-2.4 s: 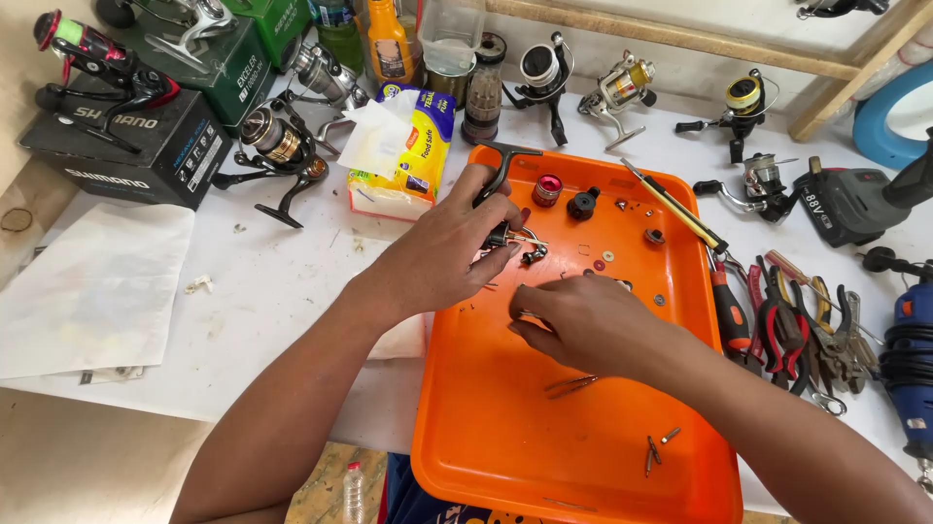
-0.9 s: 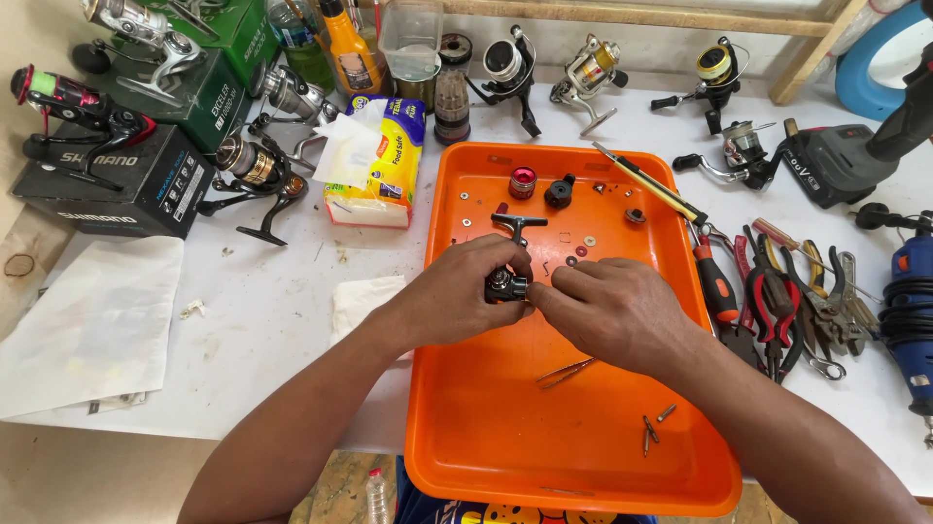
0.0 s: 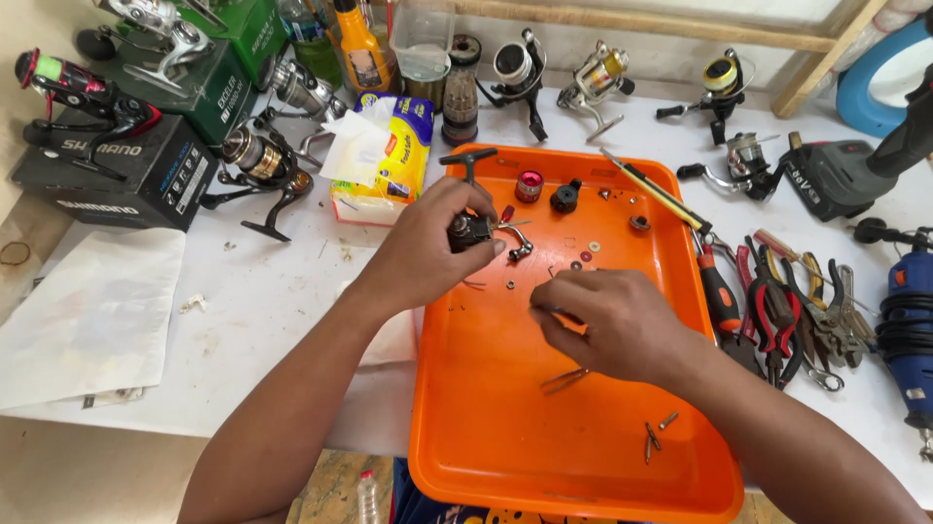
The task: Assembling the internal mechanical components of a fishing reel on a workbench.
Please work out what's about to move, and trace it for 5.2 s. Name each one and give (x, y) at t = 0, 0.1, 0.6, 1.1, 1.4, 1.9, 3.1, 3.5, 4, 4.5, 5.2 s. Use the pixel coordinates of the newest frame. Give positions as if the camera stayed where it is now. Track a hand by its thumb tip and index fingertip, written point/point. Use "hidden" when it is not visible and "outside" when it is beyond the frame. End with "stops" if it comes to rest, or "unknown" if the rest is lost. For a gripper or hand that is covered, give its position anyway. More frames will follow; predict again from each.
black fishing reel body: (468, 230) (457, 221) (462, 217) (493, 250) (516, 276) (498, 245) (502, 256) (524, 292) (541, 306) (541, 307) (545, 301)
small black and orange screwdriver: hidden hidden hidden (610, 269) (588, 292) (623, 278) (593, 278) (609, 315) (607, 326) (604, 326) (607, 313)
left hand: (494, 245)/(493, 217) (488, 237)/(484, 208) (493, 230)/(489, 199) (533, 277)/(528, 239) (555, 305)/(548, 273) (529, 243)/(537, 231) (504, 233)/(509, 233) (531, 283)/(526, 271) (550, 303)/(547, 288) (551, 300)/(553, 291) (559, 290)/(564, 272)
right hand: (541, 307)/(535, 307) (523, 312)/(517, 306) (484, 308)/(475, 291) (569, 282)/(567, 234) (555, 293)/(543, 263) (574, 283)/(573, 253) (563, 280)/(555, 257) (570, 309)/(569, 289) (568, 320)/(567, 308) (566, 318)/(562, 312) (573, 306)/(571, 296)

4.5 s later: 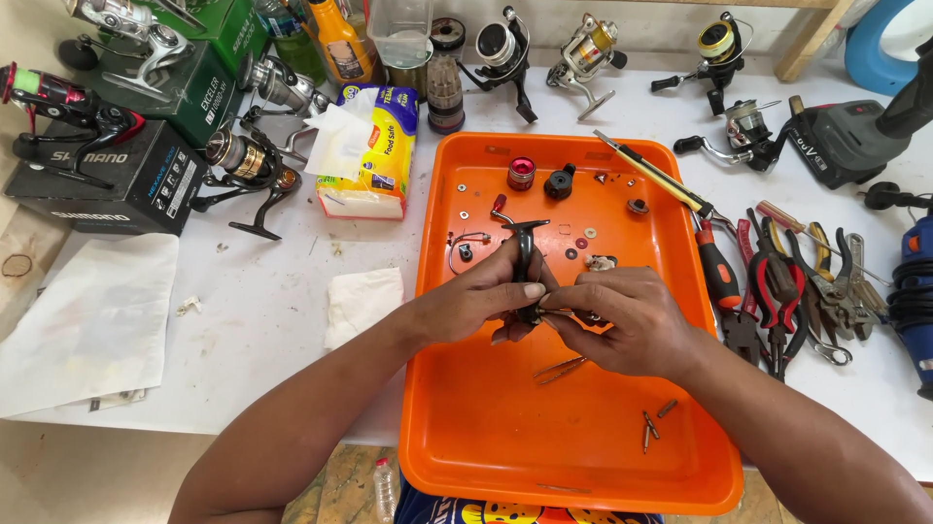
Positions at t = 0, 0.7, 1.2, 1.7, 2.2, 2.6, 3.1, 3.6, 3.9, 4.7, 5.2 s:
black fishing reel body: (526, 298) (529, 292) (537, 281) (538, 284) (537, 275) (541, 272) (545, 275) (543, 276) (537, 262) (533, 272) (540, 277)
small black and orange screwdriver: (588, 316) (592, 302) (592, 286) (594, 286) (605, 290) (602, 291) (600, 296) (599, 296) (600, 293) (604, 285) (602, 282)
left hand: (536, 291)/(538, 282) (542, 281)/(547, 261) (541, 290)/(546, 235) (541, 276)/(553, 243) (534, 249)/(561, 267) (537, 252)/(562, 264) (545, 263)/(566, 267) (544, 266)/(558, 276) (542, 266)/(553, 258) (538, 273)/(548, 257) (538, 259)/(558, 268)
right hand: (549, 309)/(544, 303) (557, 296)/(554, 285) (563, 284)/(567, 272) (564, 281)/(559, 267) (557, 280)/(568, 259) (562, 270)/(567, 259) (570, 266)/(571, 269) (571, 271)/(573, 272) (568, 278)/(570, 280) (565, 280)/(569, 275) (568, 276)/(569, 273)

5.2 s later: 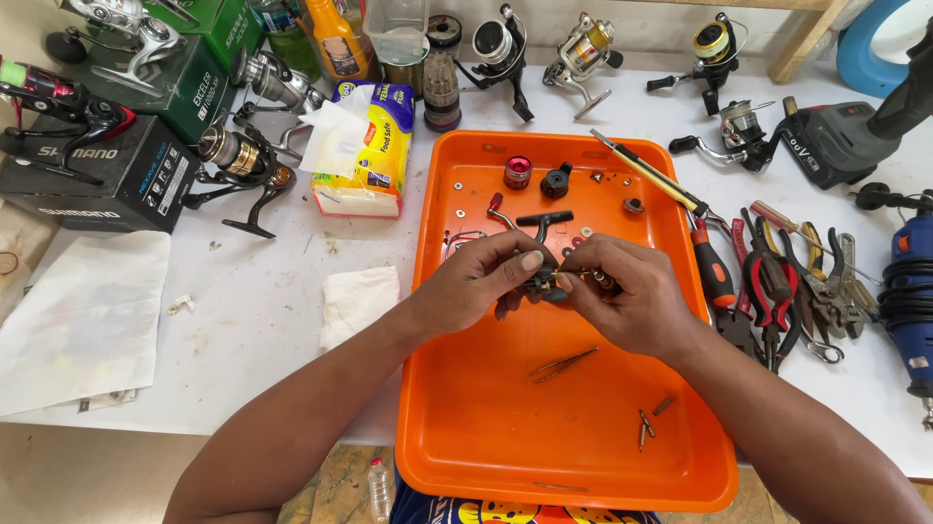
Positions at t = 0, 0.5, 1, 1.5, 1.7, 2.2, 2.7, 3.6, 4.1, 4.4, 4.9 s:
black fishing reel body: (536, 275) (535, 275) (533, 273) (533, 271) (511, 257) (499, 250) (519, 268) (523, 276) (524, 273) (521, 270) (502, 252)
small black and orange screwdriver: (599, 279) (597, 278) (593, 282) (593, 284) (617, 279) (540, 313) (574, 338) stops
silver metal sleeve: hidden hidden hidden hidden hidden hidden hidden hidden hidden (553, 283) (575, 267)
left hand: (535, 257)/(554, 266) (531, 253)/(546, 267) (530, 252)/(544, 263) (532, 250)/(544, 260) (511, 231)/(537, 241) (495, 245)/(517, 227) (538, 294)/(545, 258) (544, 293)/(551, 281) (539, 285)/(544, 274) (538, 285)/(544, 270) (521, 263)/(530, 244)
right hand: (564, 274)/(566, 271) (563, 275)/(566, 269) (561, 277)/(563, 273) (557, 278)/(561, 272) (590, 262)/(576, 257) (546, 332)/(545, 314) (553, 287)/(557, 272) (556, 293)/(560, 297) (559, 284)/(564, 293) (566, 274)/(568, 287) (589, 255)/(586, 270)

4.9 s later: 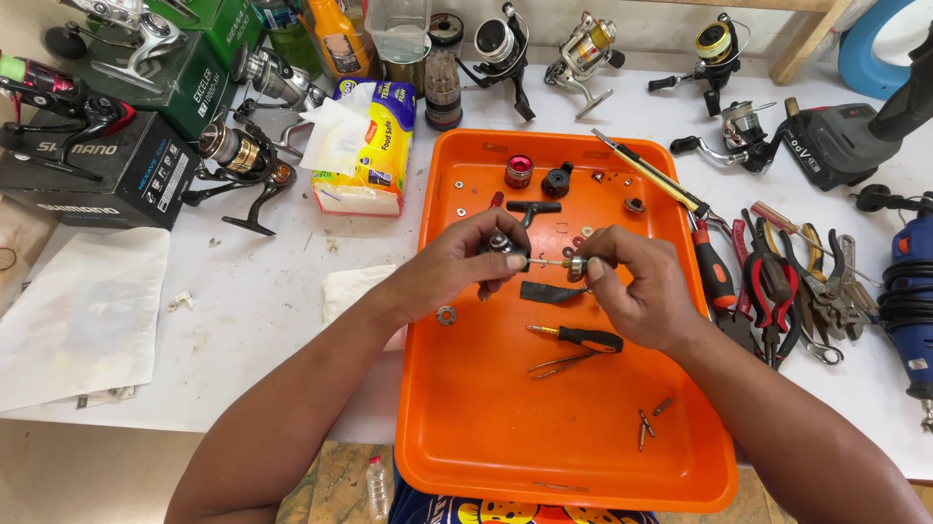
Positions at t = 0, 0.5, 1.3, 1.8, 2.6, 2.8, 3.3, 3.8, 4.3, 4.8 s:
black fishing reel body: (504, 250) (495, 235) (493, 240) (492, 258) (497, 271) (494, 272) (501, 329) (511, 345) (513, 328) (513, 328)
brass pinion gear: (574, 265) (596, 255) (600, 255) (595, 246) (588, 247) (596, 233) (600, 228) (567, 265) (543, 276) (543, 284)
silver metal sleeve: (577, 266) (606, 257) (608, 255) (603, 246) (596, 247) (604, 233) (607, 228) (570, 265) (543, 276) (547, 284)
left hand: (523, 262)/(532, 242) (499, 251)/(515, 214) (504, 267)/(507, 213) (481, 285)/(486, 225) (485, 303)/(492, 242) (482, 309)/(497, 254) (482, 346)/(515, 338) (491, 362)/(524, 355) (513, 337)/(528, 314) (531, 288)/(533, 280)
right hand: (591, 254)/(588, 269) (624, 253)/(603, 260) (625, 257)/(616, 251) (620, 250)/(612, 246) (617, 251)/(609, 248) (624, 239)/(619, 236) (629, 226)/(614, 232) (582, 267)/(582, 262) (559, 280)/(561, 278) (554, 285)/(561, 286)

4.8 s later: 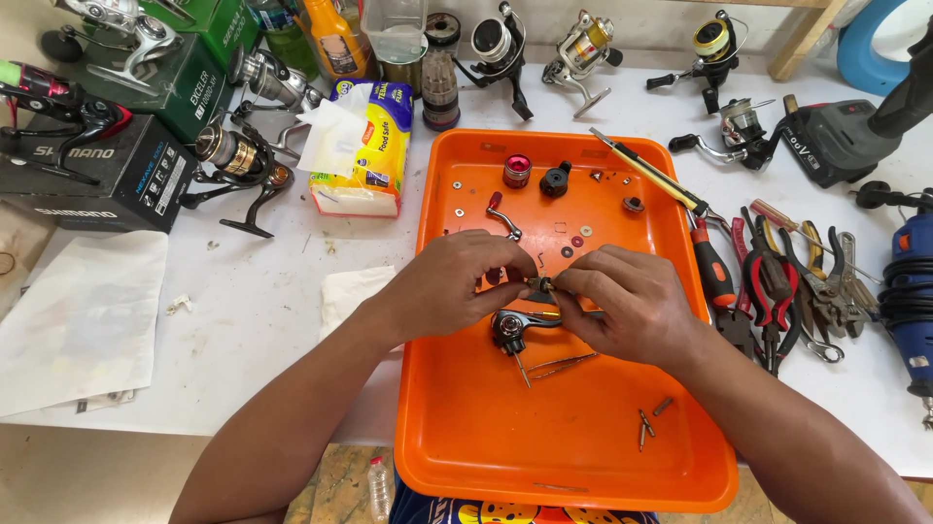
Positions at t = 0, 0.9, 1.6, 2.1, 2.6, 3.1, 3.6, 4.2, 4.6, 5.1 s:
brass pinion gear: (541, 284) (545, 305) (543, 290) (539, 278) (537, 270) (535, 259) (542, 258) (554, 269) (552, 264) (537, 250)
silver metal sleeve: (545, 284) hidden (546, 290) (540, 278) (534, 270) (532, 259) (539, 258) (557, 269) (560, 266) (569, 256)
small black ring: hidden hidden (561, 288) (568, 281) (567, 261) (558, 268) stops
left hand: (529, 288)/(531, 280) (537, 304)/(545, 298) (532, 293)/(534, 287) (524, 280)/(531, 275) (523, 275)/(531, 267) (522, 263)/(532, 256) (530, 262)/(544, 260) (543, 273)/(555, 265) (537, 267)/(550, 259) (524, 255)/(536, 245)
right hand: (552, 285)/(559, 286) (547, 312)/(547, 293) (557, 295)/(562, 278) (563, 286)/(572, 271) (564, 265)/(571, 253) (561, 278)/(567, 265) (555, 278)/(558, 257) (549, 278)/(557, 254) (552, 277)/(563, 254) (566, 265)/(571, 243)

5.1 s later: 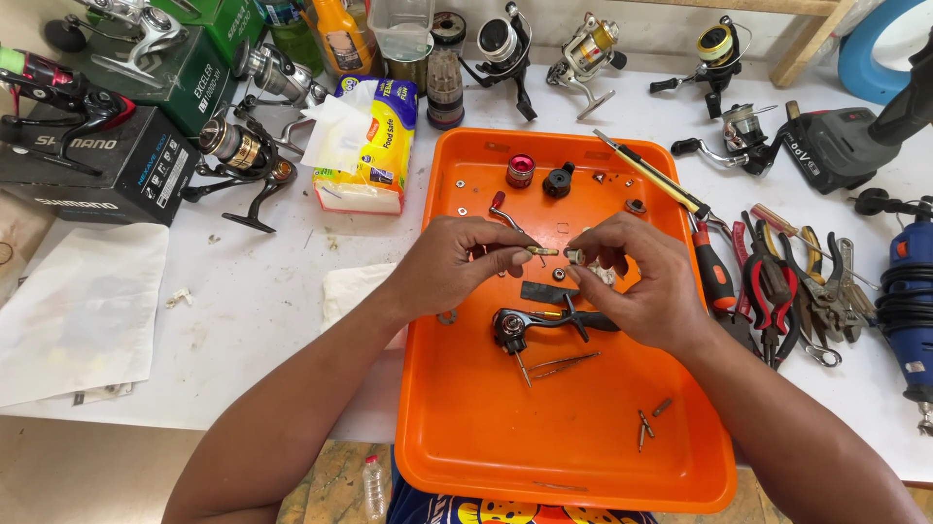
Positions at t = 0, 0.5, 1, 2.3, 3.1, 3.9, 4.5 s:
silver metal sleeve: (573, 256) (576, 241) (548, 233) (543, 240) stops
left hand: (528, 255)/(540, 246) (522, 248)/(531, 237) (523, 260)/(534, 248) (534, 261)/(543, 253) (517, 241)/(528, 232) (519, 242)/(521, 247) (515, 249)/(521, 243)
right hand: (570, 265)/(575, 243) (581, 251)/(575, 234) (551, 243)/(557, 230) (552, 267)/(552, 249) (565, 247)/(566, 240) (566, 254)/(568, 245) (573, 276)/(569, 258)

